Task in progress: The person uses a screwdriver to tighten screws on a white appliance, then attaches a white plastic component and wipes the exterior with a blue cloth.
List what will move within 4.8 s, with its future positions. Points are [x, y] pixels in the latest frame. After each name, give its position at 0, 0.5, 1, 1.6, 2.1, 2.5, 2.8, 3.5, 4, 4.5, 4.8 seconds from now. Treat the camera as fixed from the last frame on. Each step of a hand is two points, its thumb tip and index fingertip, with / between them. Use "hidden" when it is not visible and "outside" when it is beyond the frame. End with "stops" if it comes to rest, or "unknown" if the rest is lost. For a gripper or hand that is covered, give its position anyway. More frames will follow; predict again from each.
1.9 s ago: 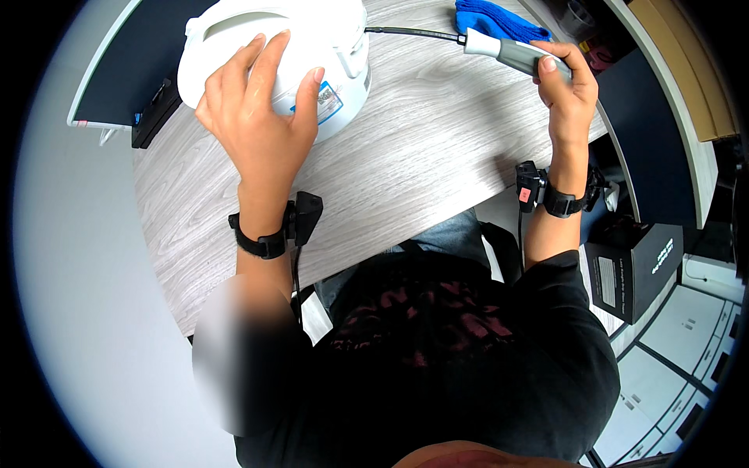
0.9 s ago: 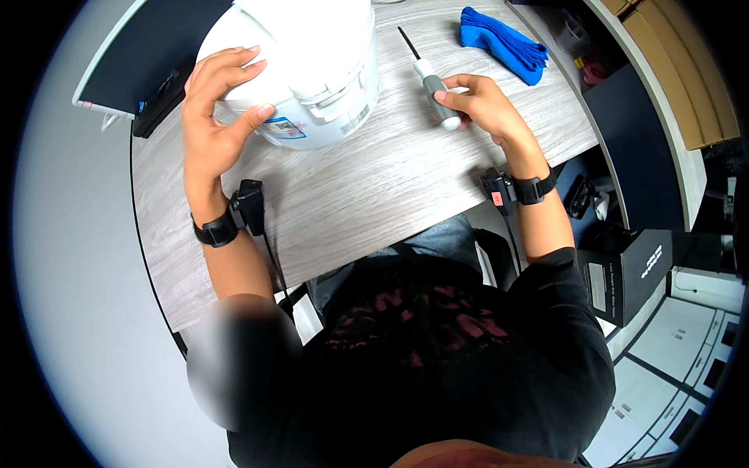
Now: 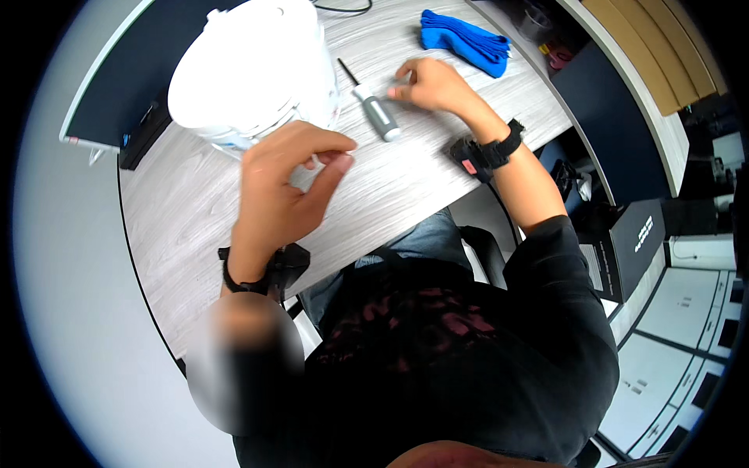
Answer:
blue cloth: [465, 42] [469, 46] outside [257, 17] [257, 15] [261, 2] outside outside [275, 30] [260, 13] [268, 1]
left hand: [344, 153]/[349, 146] [401, 135]/[402, 124] [349, 115]/[347, 98] [306, 100]/[227, 56] [305, 100]/[231, 55] [304, 101]/[237, 55] [306, 103]/[237, 58] [304, 97]/[235, 57] [305, 94]/[237, 53] [305, 96]/[240, 53] [310, 101]/[237, 52]
right hand: [391, 95]/[402, 77] [444, 48]/[442, 18] outside [297, 34]/[258, 32] [284, 27]/[258, 28] [266, 3]/[249, 2] outside outside [308, 30]/[274, 30] [273, 1]/outside outside

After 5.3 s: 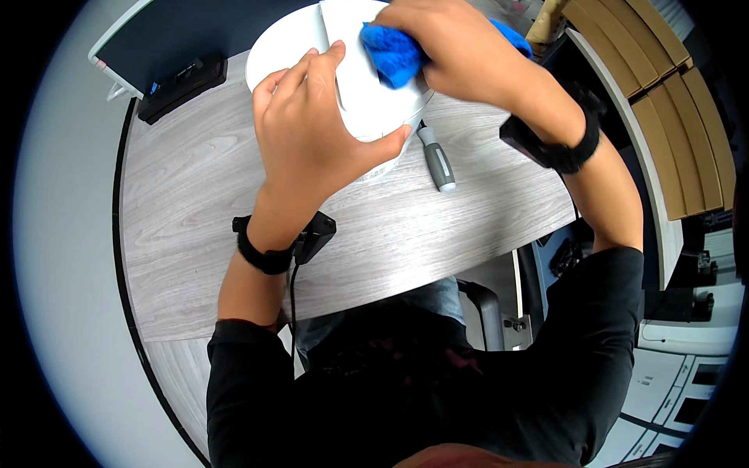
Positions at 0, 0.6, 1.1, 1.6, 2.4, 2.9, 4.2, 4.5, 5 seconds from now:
blue cloth: [421, 49] [416, 60] [384, 6] [416, 58] [442, 67] [408, 22] [458, 35] [471, 65] [449, 98]
right hand: [411, 47]/[383, 31] [410, 55]/[364, 37] outside [394, 78]/[354, 66] [417, 74]/[390, 60] [394, 8]/outside [454, 27]/[428, 13] [466, 63]/[432, 43] [426, 112]/[401, 84]

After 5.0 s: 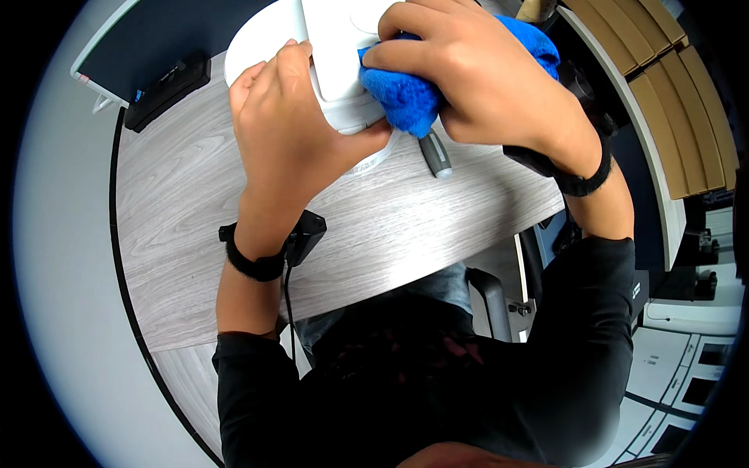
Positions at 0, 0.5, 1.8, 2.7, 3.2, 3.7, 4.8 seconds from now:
white rice cooker: [326, 73] [333, 68] [335, 69] [334, 89] [314, 90] [312, 92] [320, 95]
blue cloth: [439, 80] [452, 42] [448, 23] [436, 141] [410, 135] [406, 132] [410, 139]
left hand: [379, 120]/[319, 43] [375, 126]/[315, 47] [376, 126]/[313, 47] [321, 143]/[313, 54] [303, 134]/[288, 57] [296, 130]/[275, 54] [307, 129]/[280, 53]
right hand: [414, 96]/[386, 67] [443, 40]/[407, 20] [434, 14]/outside [423, 143]/[400, 120] [392, 145]/[364, 131] [387, 138]/[358, 126] [401, 142]/[371, 125]

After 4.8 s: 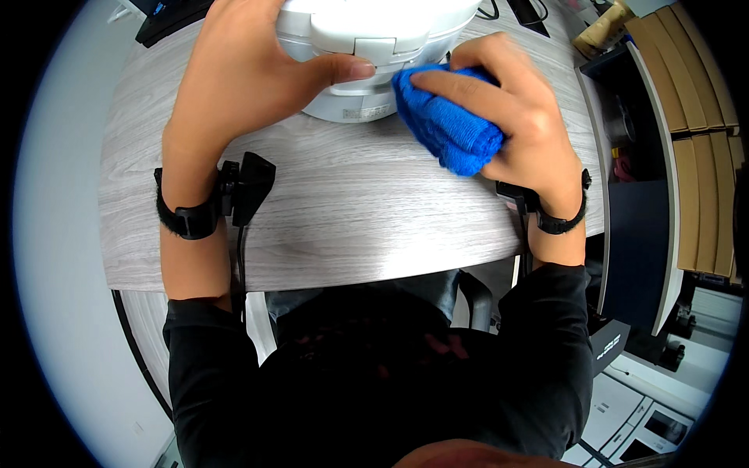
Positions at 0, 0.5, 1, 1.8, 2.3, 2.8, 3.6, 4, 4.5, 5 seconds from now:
blue cloth: [456, 117] [464, 116] [454, 114] [493, 106] [497, 90] [489, 82] [449, 122] [447, 119] [444, 121] [433, 118]
left hand: [335, 71]/outside [299, 77]/outside [344, 65]/outside [351, 66]/outside [324, 58]/outside [330, 59]/outside [357, 62]/outside stops
right hand: [443, 117]/[416, 86] [448, 122]/[423, 79] [429, 118]/[414, 75] [477, 108]/[469, 63] [485, 88]/[482, 43] [472, 80]/[472, 20] [428, 121]/[400, 88] [432, 123]/[409, 80] [427, 123]/[405, 82] [424, 123]/[407, 80]

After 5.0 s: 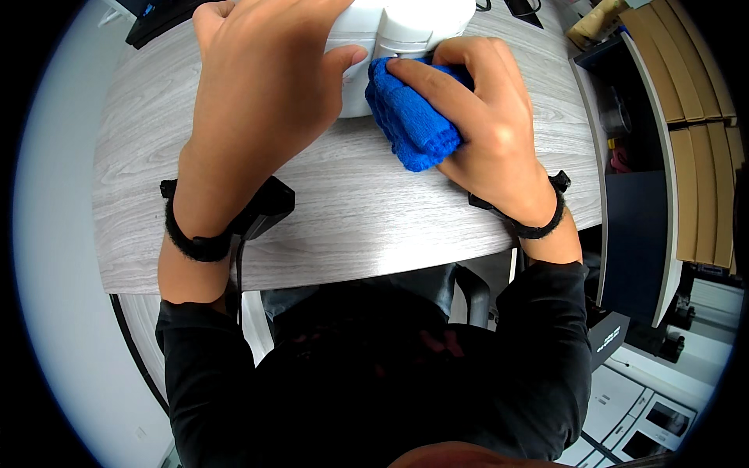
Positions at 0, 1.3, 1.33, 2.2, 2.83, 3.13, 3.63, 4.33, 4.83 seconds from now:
blue cloth: [424, 110] [473, 106] [473, 105] [487, 99] [474, 106] [428, 117] [401, 109] [433, 116] [488, 98]
right hand: [414, 115]/[395, 72] [448, 102]/[425, 71] [448, 102]/[427, 70] [451, 94]/[431, 72] [442, 99]/[419, 70] [422, 116]/[390, 81] [410, 114]/[378, 71] [410, 110]/[383, 84] [458, 91]/[435, 62]

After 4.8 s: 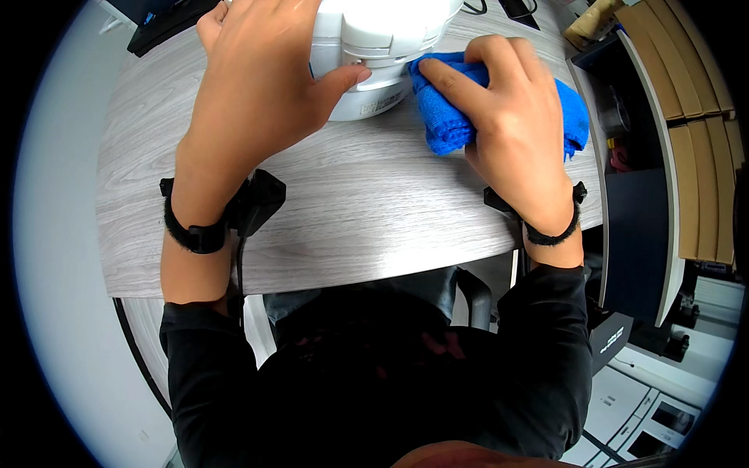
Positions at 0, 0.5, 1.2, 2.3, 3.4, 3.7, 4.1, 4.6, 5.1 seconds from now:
blue cloth: [482, 103] [477, 100] [437, 116] [444, 108] [488, 67] [483, 71] [502, 53] [472, 75] [479, 65]
right hand: [453, 97]/[430, 69] [444, 90]/[423, 65] [422, 113]/[399, 81] [425, 111]/[409, 71] [468, 68]/[471, 9] [470, 70]/[465, 12] [490, 58]/[483, 6] [479, 80]/[461, 21] [479, 65]/[479, 10]

